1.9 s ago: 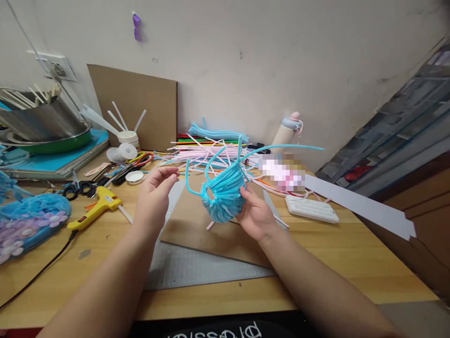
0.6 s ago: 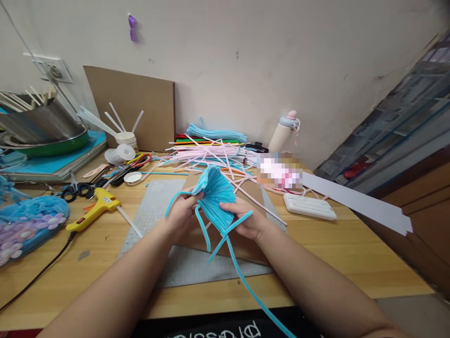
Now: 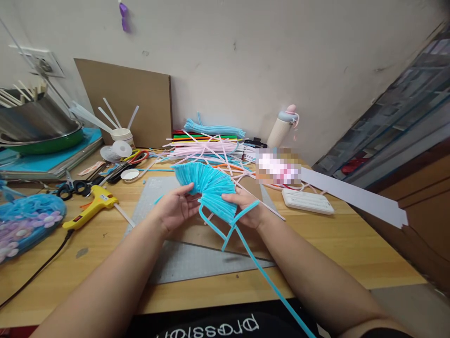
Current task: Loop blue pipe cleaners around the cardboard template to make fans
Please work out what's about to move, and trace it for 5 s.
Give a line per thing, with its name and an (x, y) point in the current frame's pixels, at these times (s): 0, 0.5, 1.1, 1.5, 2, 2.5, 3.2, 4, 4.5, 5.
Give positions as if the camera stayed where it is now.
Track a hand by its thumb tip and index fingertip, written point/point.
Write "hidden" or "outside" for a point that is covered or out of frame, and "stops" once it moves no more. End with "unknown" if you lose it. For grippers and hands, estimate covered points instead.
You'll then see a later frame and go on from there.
blue pipe cleaner fan: (209, 186) (194, 244) (187, 236) (186, 237) (189, 239) (164, 203) (156, 216) (185, 241) (184, 230) (187, 231)
left hand: (192, 186)/(195, 187) (223, 218)/(223, 186) (220, 212)/(219, 210) (222, 220)/(217, 219) (224, 212)/(220, 216) (227, 226)/(222, 233) (225, 230)/(218, 236) (218, 202)/(210, 208) (213, 191)/(208, 196) (202, 189)/(200, 191)
right hand: (223, 197)/(215, 189) (216, 211)/(212, 213) (225, 215)/(220, 208) (226, 218)/(224, 214) (229, 210)/(226, 205) (232, 229)/(228, 233) (228, 238)/(226, 238) (219, 205)/(218, 206) (215, 190)/(212, 183) (205, 203)/(208, 205)

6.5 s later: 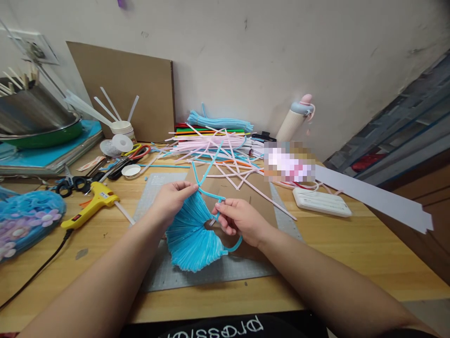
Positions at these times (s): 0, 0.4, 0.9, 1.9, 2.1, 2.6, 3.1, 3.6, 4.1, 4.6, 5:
blue pipe cleaner fan: (191, 235) (189, 240) (188, 242) (197, 239) (195, 236) (196, 235) (195, 236) (191, 254) (190, 256) stops
left hand: (200, 186)/(198, 192) (202, 189)/(200, 194) (203, 190)/(200, 194) (197, 190)/(194, 195) (197, 188)/(194, 193) (200, 187)/(197, 192) (202, 189)/(201, 193) (215, 206)/(217, 206) (215, 204)/(213, 206) stops
right hand: (216, 204)/(214, 214) (220, 198)/(220, 205) (225, 197)/(223, 197) (236, 183)/(236, 186) (231, 186)/(232, 191) (218, 216)/(213, 211) (217, 218)/(213, 218) (219, 200)/(218, 203) (223, 206)/(219, 203) (230, 201)/(217, 197) (220, 209)/(217, 215)

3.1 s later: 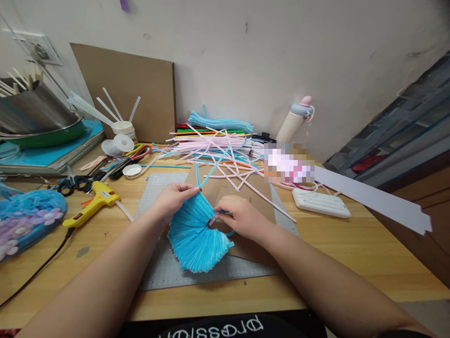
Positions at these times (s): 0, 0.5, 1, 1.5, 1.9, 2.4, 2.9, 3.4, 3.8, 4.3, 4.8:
blue pipe cleaner fan: (195, 236) (191, 253) (190, 255) (190, 257) (190, 257) (190, 256) (189, 259) (188, 259) (190, 257) (189, 259) (188, 264)
left hand: (202, 189)/(202, 193) (215, 206)/(217, 206) (215, 204)/(213, 206) (216, 206)/(215, 209) (216, 205)/(213, 207) (216, 206)/(215, 207) (214, 206)/(213, 208) (213, 205)/(211, 209) (214, 205)/(213, 208) (214, 211)/(216, 213) (216, 209)/(217, 214)
right hand: (217, 218)/(213, 218) (219, 200)/(218, 203) (224, 206)/(219, 203) (230, 201)/(217, 197) (220, 209)/(217, 215) (220, 208)/(219, 206) (219, 207)/(217, 206) (227, 206)/(225, 204) (220, 204)/(217, 210) (216, 212)/(218, 211) (219, 211)/(217, 209)

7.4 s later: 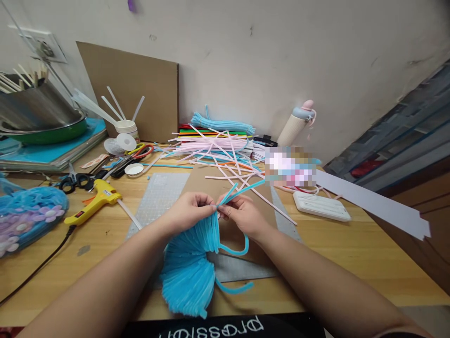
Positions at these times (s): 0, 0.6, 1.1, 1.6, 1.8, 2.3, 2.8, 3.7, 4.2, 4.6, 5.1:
blue pipe cleaner fan: (190, 263) (192, 266) (190, 267) (184, 270) (182, 275) (181, 279) (181, 274) (181, 268) (180, 270) (181, 268) (178, 272)
left hand: (219, 208)/(217, 214) (219, 219)/(223, 219) (217, 221)/(220, 225) (215, 221)/(217, 224) (218, 226)/(220, 228) (223, 226)/(225, 228) (223, 226)/(223, 231) (222, 220)/(219, 226) (221, 221)/(219, 227) (224, 222)/(222, 228) (222, 224)/(218, 231)
right hand: (219, 207)/(217, 206) (221, 212)/(225, 224) (223, 223)/(222, 224) (226, 227)/(220, 228) (226, 219)/(224, 233) (225, 228)/(226, 233) (225, 230)/(226, 236) (224, 220)/(225, 228) (224, 221)/(227, 228) (224, 222)/(226, 227) (223, 229)/(228, 236)

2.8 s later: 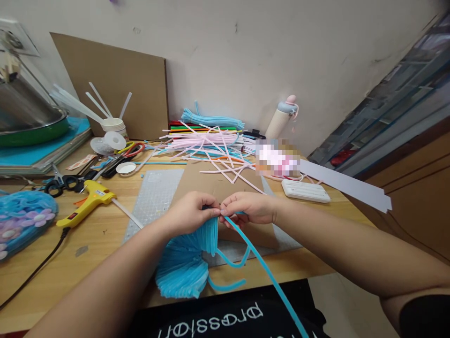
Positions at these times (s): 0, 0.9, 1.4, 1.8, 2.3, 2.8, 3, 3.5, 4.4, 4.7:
blue pipe cleaner fan: (186, 258) (184, 254) (184, 256) (184, 254) (182, 257) (182, 256) (182, 255) (181, 254) (178, 264) (179, 266)
small cardboard template: (226, 188) (226, 188) (226, 188) (226, 188) (226, 188) (226, 188) (226, 188) (226, 188) (226, 188) (225, 178)
left hand: (221, 212)/(221, 218) (219, 208)/(216, 214) (219, 208)/(217, 215) (221, 208)/(220, 215) (220, 211)/(216, 218) (220, 212)/(218, 217) (220, 212)/(219, 217) (219, 209)/(215, 216) (217, 218)/(216, 223) (220, 222)/(218, 227)
right hand: (223, 216)/(224, 221) (222, 207)/(223, 214) (221, 208)/(224, 214) (221, 209)/(223, 214) (221, 216)/(226, 221) (223, 214)/(225, 220) (222, 215)/(221, 220) (223, 210)/(225, 218) (261, 184)/(262, 183) (244, 199)/(231, 194)

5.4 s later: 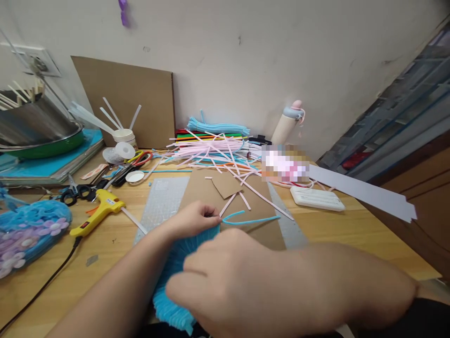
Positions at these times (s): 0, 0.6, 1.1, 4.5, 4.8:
blue pipe cleaner fan: (186, 275) (186, 271) (186, 260) (185, 269) (184, 271)
red and yellow scissors: (140, 159) (140, 159) (140, 159) (144, 163) (175, 150)
right hand: (200, 299)/(196, 296) (279, 223)/(270, 206) (269, 217)/(263, 203) (136, 162)/(140, 161) (181, 132)/(181, 146)

